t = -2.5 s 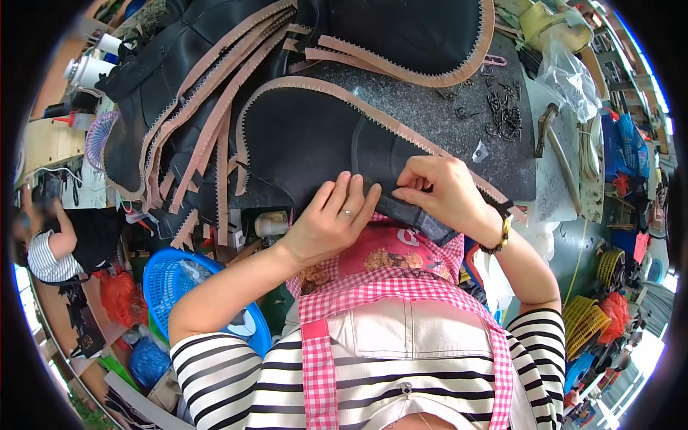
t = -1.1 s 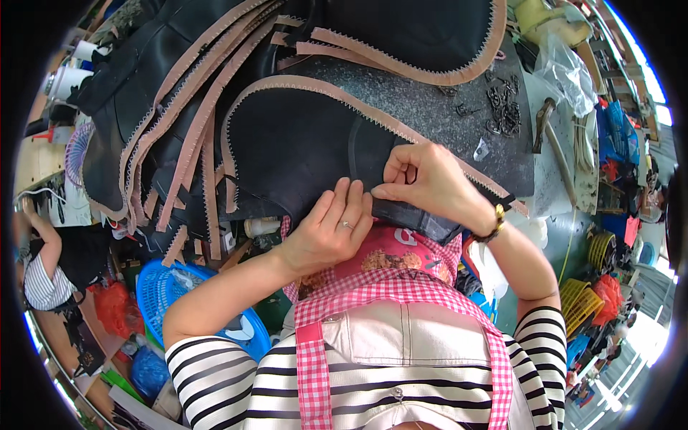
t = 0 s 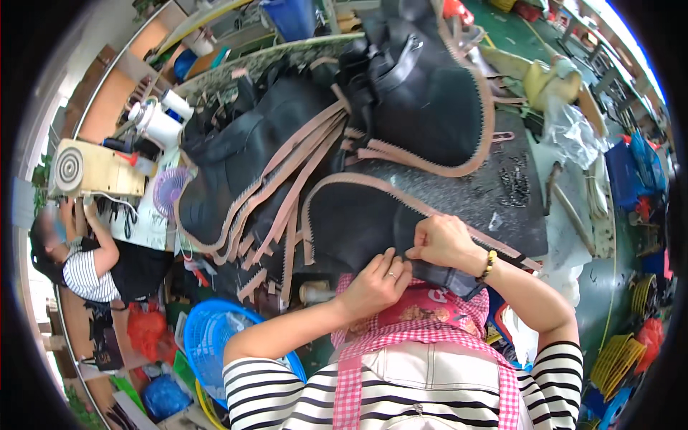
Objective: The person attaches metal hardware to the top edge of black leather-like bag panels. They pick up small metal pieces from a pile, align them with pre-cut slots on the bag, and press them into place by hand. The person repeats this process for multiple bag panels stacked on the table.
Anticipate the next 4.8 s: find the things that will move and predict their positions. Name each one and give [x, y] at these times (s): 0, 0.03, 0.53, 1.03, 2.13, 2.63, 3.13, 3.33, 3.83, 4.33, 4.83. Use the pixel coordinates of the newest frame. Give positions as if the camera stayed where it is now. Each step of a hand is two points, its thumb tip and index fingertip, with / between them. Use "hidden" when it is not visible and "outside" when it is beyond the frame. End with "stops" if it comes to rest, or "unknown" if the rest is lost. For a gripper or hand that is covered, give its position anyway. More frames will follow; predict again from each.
black leather panel with tan trim: [382, 220] [380, 219] [424, 65] [432, 83] [460, 123] stops
black leather panel with tan trim: [247, 150] [247, 150] [247, 150] [247, 150] [264, 113] [292, 53] [341, 77] [346, 81] [385, 86] stops
left hand: [398, 279]/[404, 263] [397, 276]/[404, 260] [381, 49]/[373, 46] [395, 58]/[382, 47] [228, 63]/[231, 39] [274, 28]/[268, 8] [358, 22]/[334, 9] [364, 13]/[328, 12] [460, 188]/[459, 166] [427, 234]/[430, 210] [195, 160]/[182, 154]

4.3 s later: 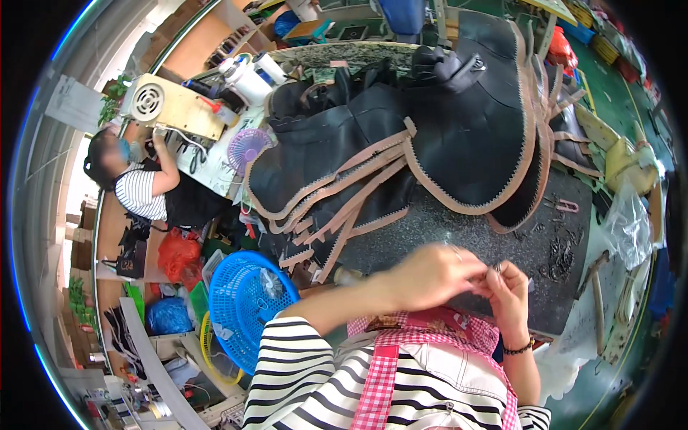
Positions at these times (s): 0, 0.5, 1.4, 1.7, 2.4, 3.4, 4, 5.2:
black leather panel with tan trim: [323, 145] [325, 143] [402, 235] [403, 242] [418, 241] [417, 246] [422, 249] [425, 256]
small metal ornament: [495, 269] [499, 266] [409, 264] [409, 268] [423, 271] [421, 281] [423, 278] [427, 291]
left hand: [460, 276]/[470, 256] [275, 143]/[264, 133] [395, 271]/[395, 260] [396, 279]/[392, 268] [409, 280]/[398, 272] [410, 291]/[407, 279] [413, 288]/[395, 283] [414, 297]/[409, 288]
right hand: [491, 274]/[488, 270] [500, 271]/[504, 266] [414, 267]/[413, 259] [414, 271]/[413, 263] [426, 276]/[424, 268] [423, 283]/[425, 282] [426, 286]/[430, 277] [432, 292]/[435, 284]

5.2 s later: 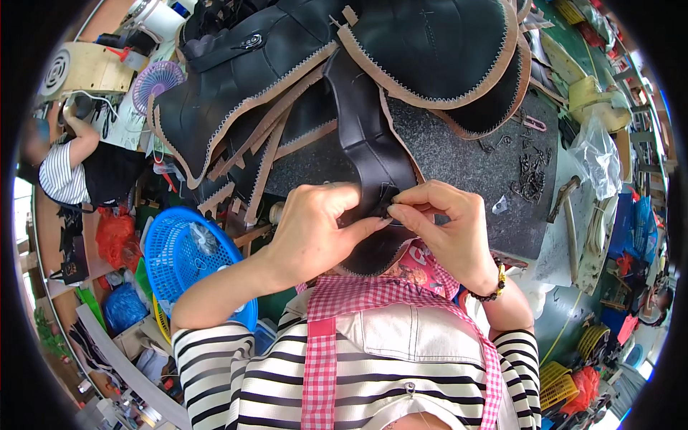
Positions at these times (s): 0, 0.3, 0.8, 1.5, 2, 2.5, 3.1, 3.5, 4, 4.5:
black leather panel with tan trim: [376, 172] [377, 174] [377, 175] [384, 175] [386, 184] [382, 190] [378, 135] [382, 166] [378, 168] [373, 170]
small metal ornament: [389, 213] [388, 213] [386, 214] [394, 229] [394, 244] [396, 254] hidden hidden hidden hidden
left hand: [372, 224]/[364, 212] [370, 227]/[364, 217] [367, 230]/[363, 222] [374, 241]/[359, 238] [374, 253]/[374, 242] [381, 262]/[373, 255] [369, 246]/[383, 223] [388, 218]/[403, 204] [381, 226]/[403, 208] [384, 224]/[404, 208]
right hand: [397, 214]/[399, 203] [394, 217]/[395, 206] [392, 220]/[398, 209] [402, 229]/[411, 231] [408, 246]/[412, 246] [405, 253]/[411, 255] [501, 243]/[548, 239] [425, 200]/[434, 203] [419, 202]/[433, 208] [417, 203]/[435, 209]

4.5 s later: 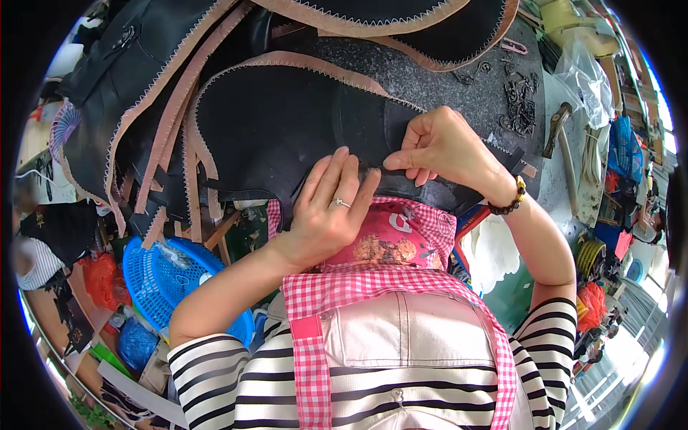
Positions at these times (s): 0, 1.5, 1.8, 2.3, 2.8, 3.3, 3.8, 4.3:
black leather panel with tan trim: [323, 134] [325, 133] [329, 130] [330, 130] [327, 127] [328, 127] [331, 122] [329, 117]
hammer with wooden handle: [566, 153] [566, 153] [566, 153] [566, 153] [566, 153] [566, 153] [573, 146] [433, 177]
right hand: [388, 163]/[412, 165] [389, 164]/[415, 164] [378, 168]/[412, 160] [373, 167]/[407, 160] [372, 167]/[407, 157] [461, 89]/[462, 96] [567, 155]/[572, 152] [429, 197]/[450, 191]

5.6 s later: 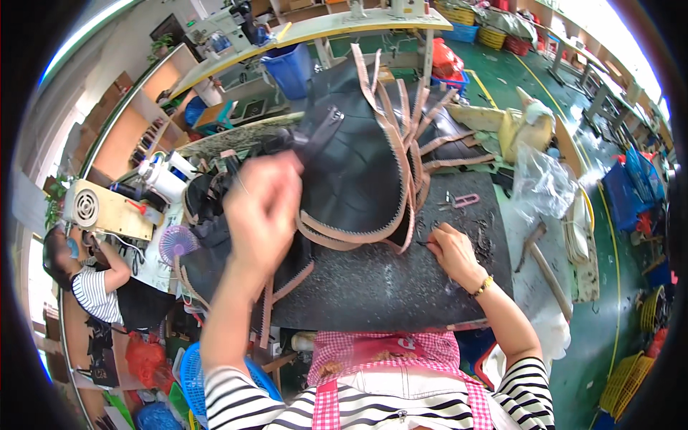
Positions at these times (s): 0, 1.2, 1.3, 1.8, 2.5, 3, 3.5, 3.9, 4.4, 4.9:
small metal ornament: [427, 244] [406, 328] [404, 324] [398, 316] [375, 315] [387, 323] [382, 327] [384, 329] [384, 356] [394, 348]
left hand: [298, 185]/[298, 172] [399, 321]/[400, 325] [395, 322]/[397, 316] [388, 325]/[390, 313] [364, 318]/[367, 313] [373, 329]/[381, 317] [368, 333]/[371, 323] [366, 344]/[374, 333] [372, 365]/[376, 356] [380, 358]/[390, 345]
right hand: [428, 248]/[430, 240] [410, 329]/[411, 324] [406, 317]/[410, 320] [405, 312]/[406, 313] [385, 303]/[378, 305] [388, 317]/[390, 312] [397, 336]/[391, 326] [398, 339]/[391, 328] [394, 349]/[392, 348] [396, 341]/[399, 340]

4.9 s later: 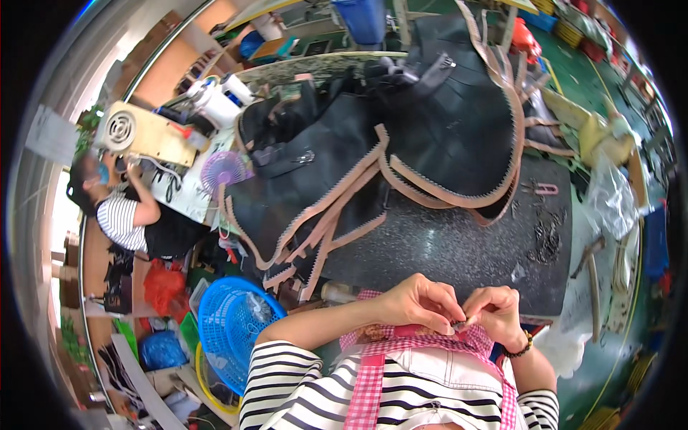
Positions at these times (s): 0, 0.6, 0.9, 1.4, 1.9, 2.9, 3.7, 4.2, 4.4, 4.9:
black leather panel with tan trim: [306, 170] [306, 170] [306, 170] [308, 168] [251, 143] [368, 101] [433, 98] stops
small metal ornament: [461, 325] [457, 320] [462, 309] [462, 267] [465, 271] [472, 252] [490, 260] [521, 237] [516, 237] [511, 239]
left hand: [446, 333]/[459, 321] [446, 330]/[440, 321] [410, 272]/[409, 229] [290, 202]/[287, 173] [237, 128]/[230, 140] outside [306, 194]/[285, 149] [296, 194]/[274, 158] [359, 218]/[348, 182] [504, 245]/[500, 241]
right hand: [463, 318]/[467, 317] [461, 318]/[464, 317] [468, 290]/[470, 288] [470, 264]/[467, 265] [474, 269]/[471, 269] [492, 248]/[480, 247] [497, 262]/[490, 263] [524, 247]/[518, 248] [517, 250]/[511, 254] [535, 241]/[535, 232]

